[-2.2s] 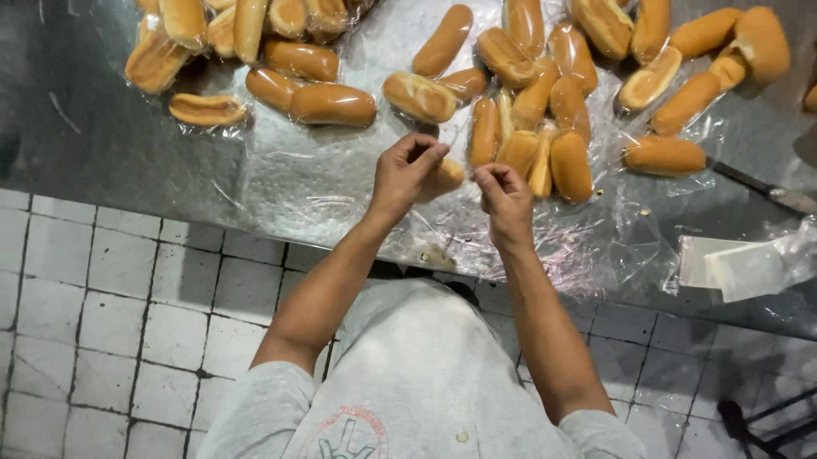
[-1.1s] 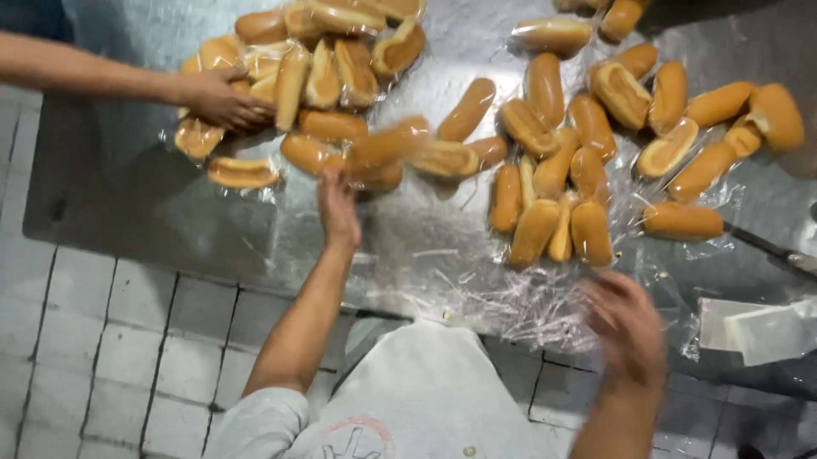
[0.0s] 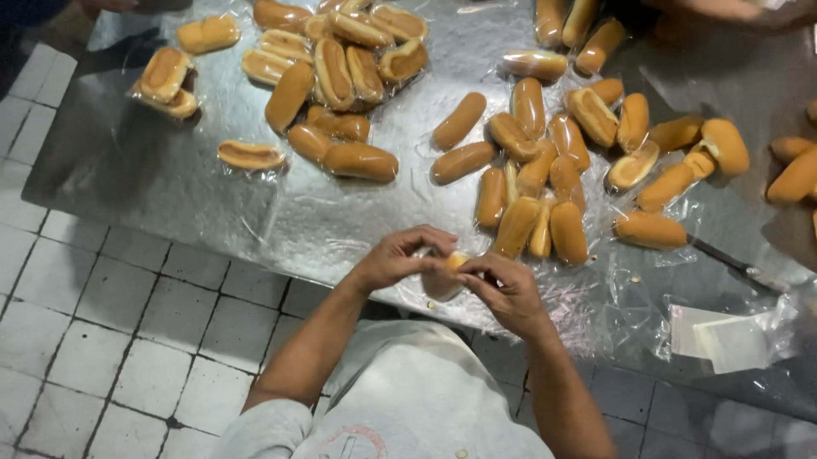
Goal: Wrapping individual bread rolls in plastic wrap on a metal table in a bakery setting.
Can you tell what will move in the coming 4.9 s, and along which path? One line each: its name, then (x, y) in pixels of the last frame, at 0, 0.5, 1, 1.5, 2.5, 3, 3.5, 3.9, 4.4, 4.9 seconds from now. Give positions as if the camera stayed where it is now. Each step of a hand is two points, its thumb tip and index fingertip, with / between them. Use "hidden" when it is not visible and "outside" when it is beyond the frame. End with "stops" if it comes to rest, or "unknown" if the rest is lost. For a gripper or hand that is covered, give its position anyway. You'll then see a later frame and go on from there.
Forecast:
split bread roll in clear wrapper: (444, 274) (474, 294) (466, 278) (447, 243) (412, 250) (425, 211) (439, 212) (470, 208) (483, 222) (456, 229)
left hand: (444, 276)/(452, 245) (463, 280)/(460, 275) (470, 273)/(469, 268) (469, 273)/(474, 262) (422, 251)/(419, 247) (425, 238)/(423, 235) (436, 234)/(432, 229) (456, 210)/(457, 209) (475, 237)/(483, 228) (456, 202)/(449, 197)
right hand: (458, 278)/(458, 274) (490, 296)/(490, 295) (493, 294)/(503, 296) (457, 286)/(471, 286) (466, 252)/(467, 249) (422, 244)/(427, 239) (458, 251)/(469, 251) (477, 224)/(489, 221) (465, 252)/(480, 253) (490, 233)/(496, 203)

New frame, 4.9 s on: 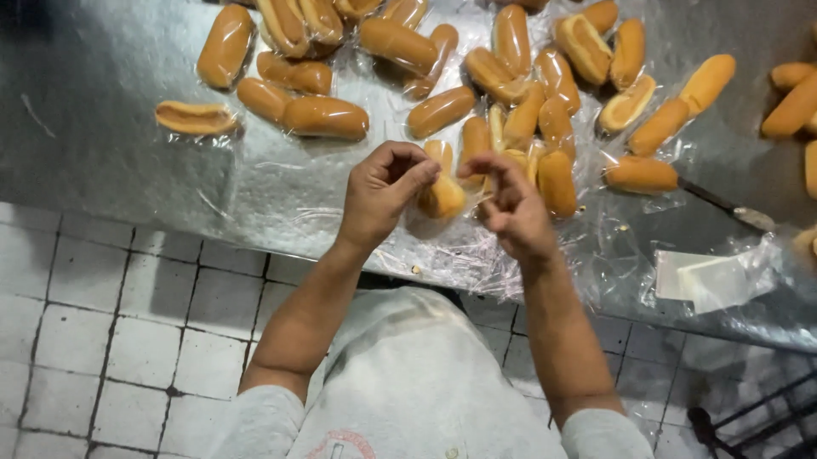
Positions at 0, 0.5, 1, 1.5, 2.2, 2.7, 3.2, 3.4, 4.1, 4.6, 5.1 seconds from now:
split bread roll in clear wrapper: (437, 204) (384, 147) (335, 104) (273, 26) hidden hidden hidden hidden hidden hidden hidden
pale split roll in clear wrapper: (438, 156) (438, 156) (438, 156) (443, 207) (497, 226) (471, 230) (468, 199) (469, 202) (453, 205) (423, 220) outside
left hand: (436, 168)/(428, 162) (376, 163)/(368, 161) (296, 138)/(274, 130) (437, 224)/(464, 180) (468, 227)/(468, 217) (469, 227)/(469, 219) (460, 213)/(463, 209) (461, 211)/(463, 204) (456, 157)/(454, 158) (418, 241)/(424, 220) (304, 125)/(299, 123)
right hand: (476, 199)/(482, 164) (409, 167)/(420, 156) (453, 197)/(470, 199) (451, 218)/(460, 218) (503, 233)/(507, 222) (465, 237)/(475, 236) (522, 206)/(528, 204) (470, 212)/(473, 204) (489, 190)/(493, 181) (435, 229)/(435, 235) (436, 59)/(440, 62)

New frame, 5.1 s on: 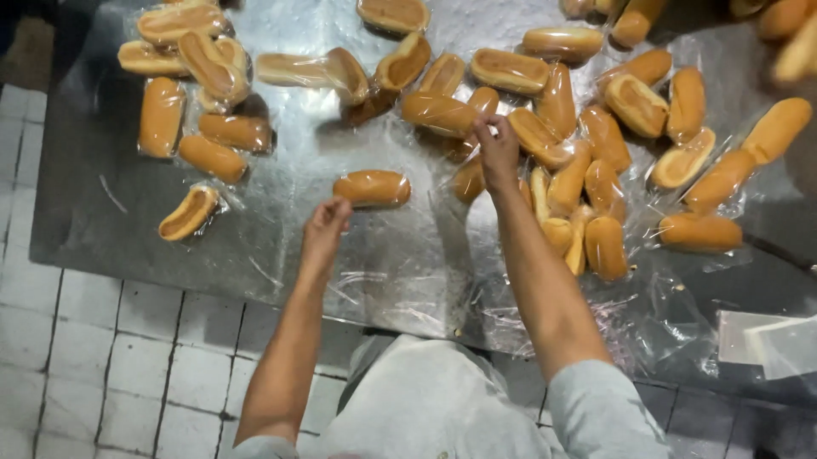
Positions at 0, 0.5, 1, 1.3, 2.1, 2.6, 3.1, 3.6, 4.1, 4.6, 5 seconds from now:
pale split roll in clear wrapper: (301, 70) (218, 76) stops
golden bread roll in clear wrapper: (440, 113) (546, 341) (574, 421) (564, 449) (505, 333) (469, 285) (295, 55) stops
golden bread roll in clear wrapper: (470, 179) (470, 179) (470, 179) (470, 179) (470, 179) (470, 179) (470, 179) (483, 259) (521, 321) (542, 352) (539, 320)
left hand: (347, 203)/(341, 197) (519, 288)/(538, 256) (529, 325)/(528, 324) (536, 363)/(543, 359) (486, 253)/(485, 249) (450, 287)/(447, 268) (405, 235)/(398, 223) (491, 287)/(501, 251) (516, 336)/(517, 322) (541, 354)/(545, 340) (547, 354)/(540, 352)
right hand: (474, 126)/(478, 127) (543, 280)/(543, 279) (561, 356)/(559, 349) (518, 358)/(528, 351) (530, 265)/(530, 260) (480, 276)/(480, 274) (473, 199)/(476, 202) (538, 275)/(555, 244) (549, 337)/(550, 326) (591, 354)/(581, 349) (570, 363)/(572, 355)

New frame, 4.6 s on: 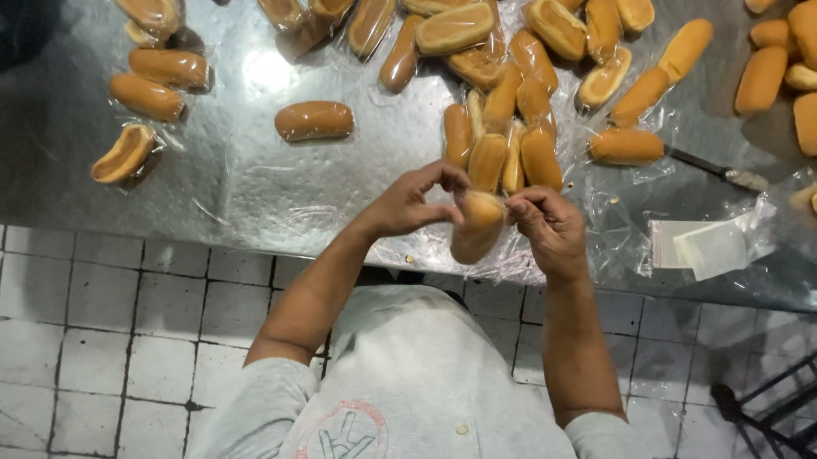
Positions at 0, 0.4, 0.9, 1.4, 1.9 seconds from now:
golden bread roll in clear wrapper: (476, 227) (471, 195) (439, 220) (429, 179) (402, 172)
left hand: (465, 207)/(468, 193) (472, 208)/(466, 208) (440, 198)/(437, 193) (423, 129)/(418, 130) (393, 196)/(397, 184)
right hand: (511, 200)/(504, 200) (494, 213)/(495, 206) (540, 202)/(539, 205) (464, 144)/(464, 148) (426, 179)/(433, 181)

